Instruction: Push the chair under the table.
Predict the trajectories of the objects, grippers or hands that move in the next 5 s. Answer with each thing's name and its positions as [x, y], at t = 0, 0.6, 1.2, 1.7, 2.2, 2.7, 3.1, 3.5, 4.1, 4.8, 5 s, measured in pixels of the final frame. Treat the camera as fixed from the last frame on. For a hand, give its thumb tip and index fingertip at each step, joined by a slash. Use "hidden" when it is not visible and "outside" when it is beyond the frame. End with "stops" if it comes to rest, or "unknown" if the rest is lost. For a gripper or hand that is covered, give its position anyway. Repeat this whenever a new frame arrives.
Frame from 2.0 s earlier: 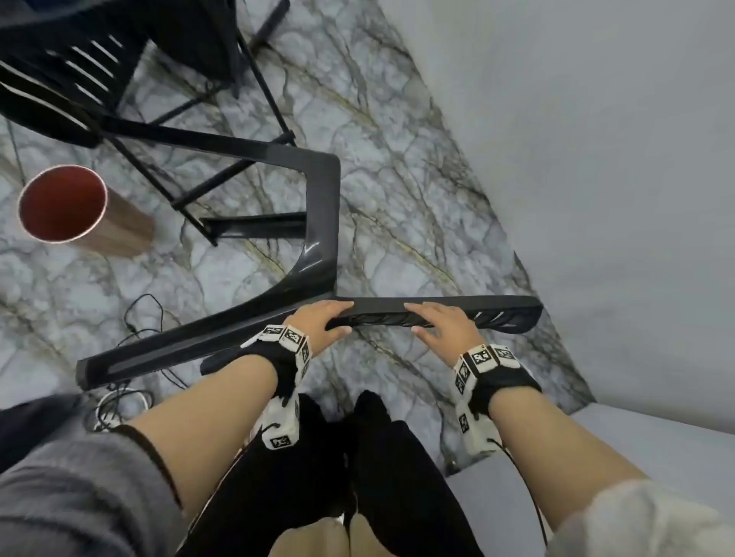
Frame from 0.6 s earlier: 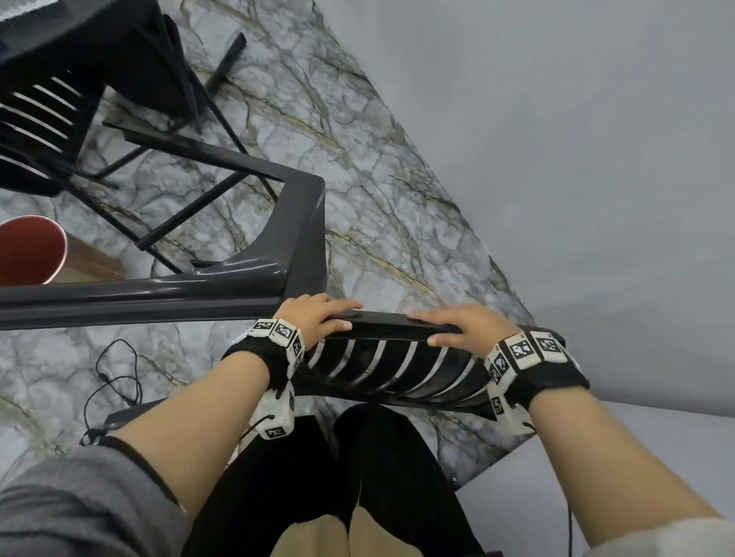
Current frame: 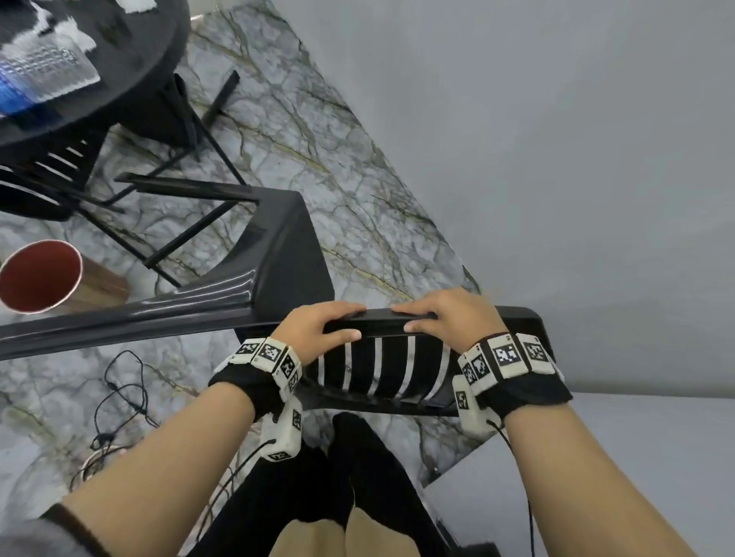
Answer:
black plastic chair: [304, 293] [305, 269] [341, 340] [299, 305] [227, 292] [123, 323] [73, 317] [8, 311] outside outside outside
left hand: [358, 332]/[366, 305] [357, 305]/[368, 290] [376, 289]/[385, 261] [321, 208]/[324, 166] [113, 137]/[91, 63] outside outside outside outside outside outside
right hand: [405, 324]/[391, 304] [433, 306]/[408, 279] [520, 260]/[507, 245] [377, 101]/[379, 69] outside outside outside outside outside outside outside

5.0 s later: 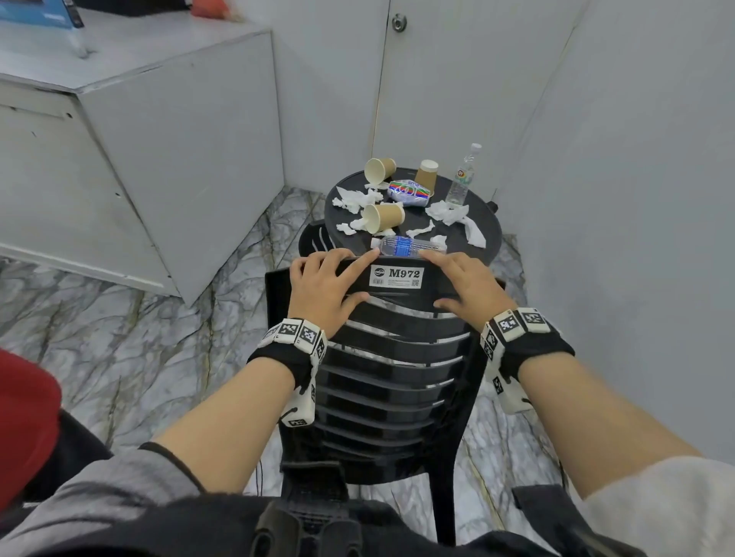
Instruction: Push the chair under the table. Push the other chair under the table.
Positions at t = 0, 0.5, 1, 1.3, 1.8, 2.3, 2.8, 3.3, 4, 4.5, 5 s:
black plastic chair: [385, 385] [378, 397] [394, 358] [422, 314] [442, 268] [451, 266] [445, 259] [448, 265] [457, 347] [464, 401] [462, 418]
left hand: [366, 295]/[371, 250] [369, 305]/[370, 258] [390, 274]/[393, 235] [412, 240]/[415, 206] [427, 207]/[429, 176] [441, 209]/[448, 178] [433, 198]/[437, 169] [422, 178]/[430, 172] [447, 282]/[452, 276] [463, 380]/[465, 363] [463, 404]/[467, 390]
right hand: [435, 305]/[425, 251] [437, 315]/[425, 260] [450, 287]/[442, 237] [466, 252]/[459, 209] [477, 212]/[468, 175] [490, 214]/[487, 181] [480, 205]/[477, 173] [480, 204]/[481, 177] [527, 285]/[519, 280] [547, 384]/[531, 370] [552, 409]/[534, 392]

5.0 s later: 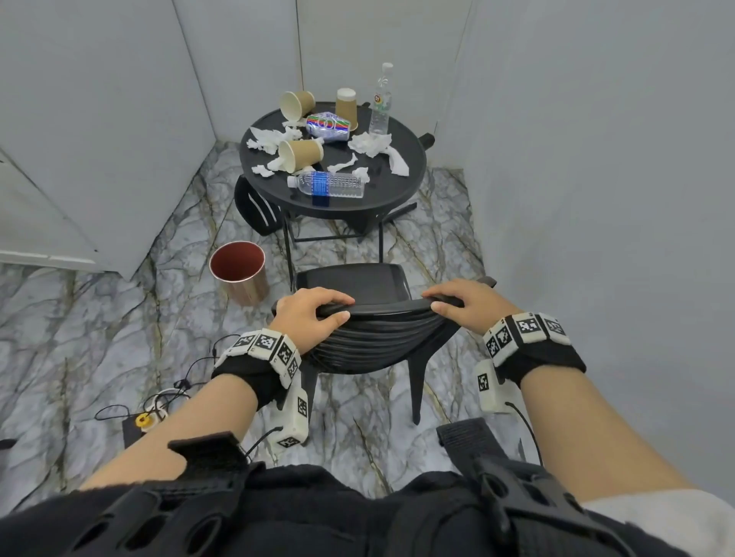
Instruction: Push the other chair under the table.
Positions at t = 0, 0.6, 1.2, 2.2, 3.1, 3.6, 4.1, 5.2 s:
black plastic chair: [362, 327] [348, 315] stops
black plastic chair: [260, 209] [260, 209] [260, 209] [260, 209] [260, 209] [260, 209] [260, 209] [337, 177]
left hand: [347, 310]/[355, 298] [185, 221]/[197, 210] [68, 178]/[76, 171] [82, 77]/[93, 73] [227, 47]/[241, 47] [286, 50]/[298, 53] [300, 83]/[311, 89] [300, 155]/[307, 164]
right hand: [434, 304]/[421, 293] [244, 220]/[241, 185] [147, 178]/[157, 166] [136, 84]/[149, 84] [255, 65]/[265, 67] [292, 73]/[305, 77] [289, 101]/[300, 108] [287, 158]/[293, 165]

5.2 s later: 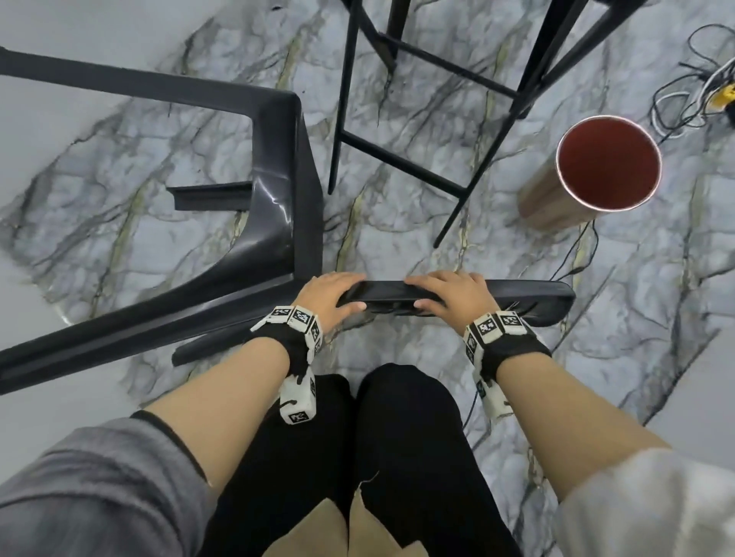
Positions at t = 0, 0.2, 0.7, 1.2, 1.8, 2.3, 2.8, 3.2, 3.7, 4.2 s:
black plastic chair: [287, 264] [291, 261] [268, 238] [245, 275] [259, 339] [270, 322] [146, 204] [144, 148] [252, 4] outside
left hand: [364, 303]/[363, 277] [371, 301]/[370, 279] [346, 283]/[350, 258] [376, 338]/[387, 281] [286, 322]/[307, 270] [271, 275]/[287, 212] unknown
right hand: [416, 299]/[407, 277] [416, 300]/[405, 279] [397, 280]/[397, 250] [458, 335]/[431, 297] [457, 305]/[448, 245] [654, 131]/[583, 91] unknown

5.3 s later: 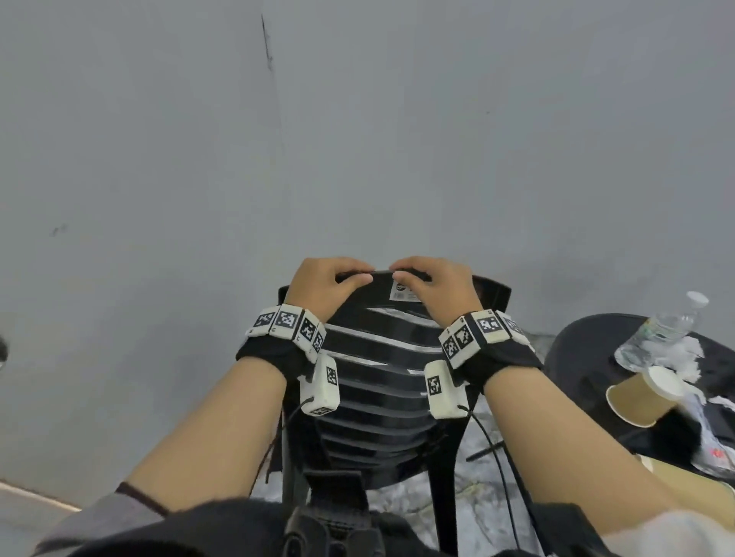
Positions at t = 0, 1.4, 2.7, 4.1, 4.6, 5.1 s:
black plastic chair: [373, 385] [329, 373] [431, 513] [582, 483] [598, 476] [614, 484]
left hand: [371, 275]/[375, 267] [299, 292]/[292, 253] [407, 420]/[420, 370] [633, 397]/[678, 366] [655, 382]/[695, 350] [698, 398]/[717, 366]
right hand: [395, 272]/[390, 268] [366, 287]/[340, 242] [518, 487]/[507, 421] outside outside outside

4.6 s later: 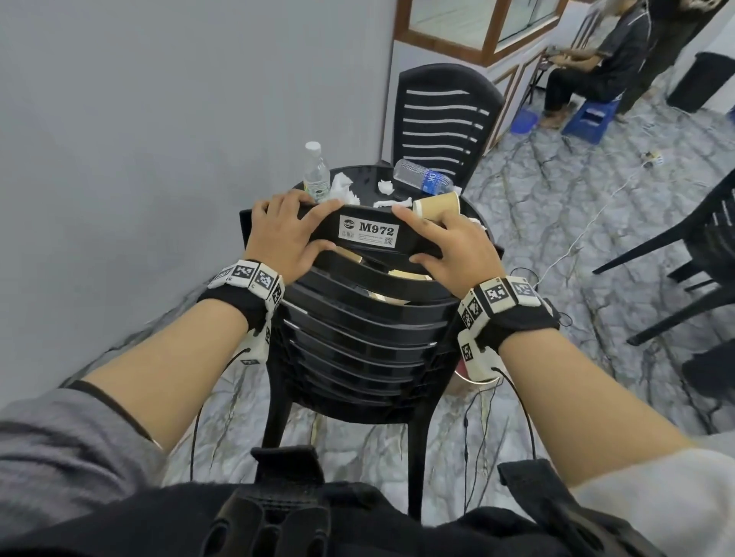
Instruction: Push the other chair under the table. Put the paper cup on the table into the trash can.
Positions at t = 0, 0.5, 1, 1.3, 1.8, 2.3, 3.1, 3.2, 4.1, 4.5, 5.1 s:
black plastic chair: [358, 331] [368, 325] [359, 366] [351, 416] [341, 509] outside [379, 512] stops
brown paper cup: hidden hidden hidden hidden [397, 284] [397, 284] [397, 284] [397, 284] [397, 284] [403, 282] [393, 300]
brown paper cup: [438, 207] [438, 207] [438, 207] [438, 207] [438, 207] [438, 207] [438, 207] [438, 207] [438, 207] [435, 208] [420, 224]
left hand: [329, 244]/[329, 200] [354, 236]/[346, 202] [330, 254]/[333, 247] [308, 335]/[313, 324] [271, 522]/[272, 492] outside [412, 530]/[420, 509] [464, 467]/[468, 447] [461, 278]/[438, 252] [444, 283]/[415, 246] [423, 287]/[399, 258]
right hand: [417, 253]/[402, 201] [420, 253]/[410, 200] [399, 260]/[390, 256] [385, 348]/[375, 340] [356, 550]/[340, 508] outside [448, 476]/[425, 449] [488, 420]/[466, 398] [508, 243]/[500, 217] [458, 214]/[449, 190] [444, 224]/[431, 198]

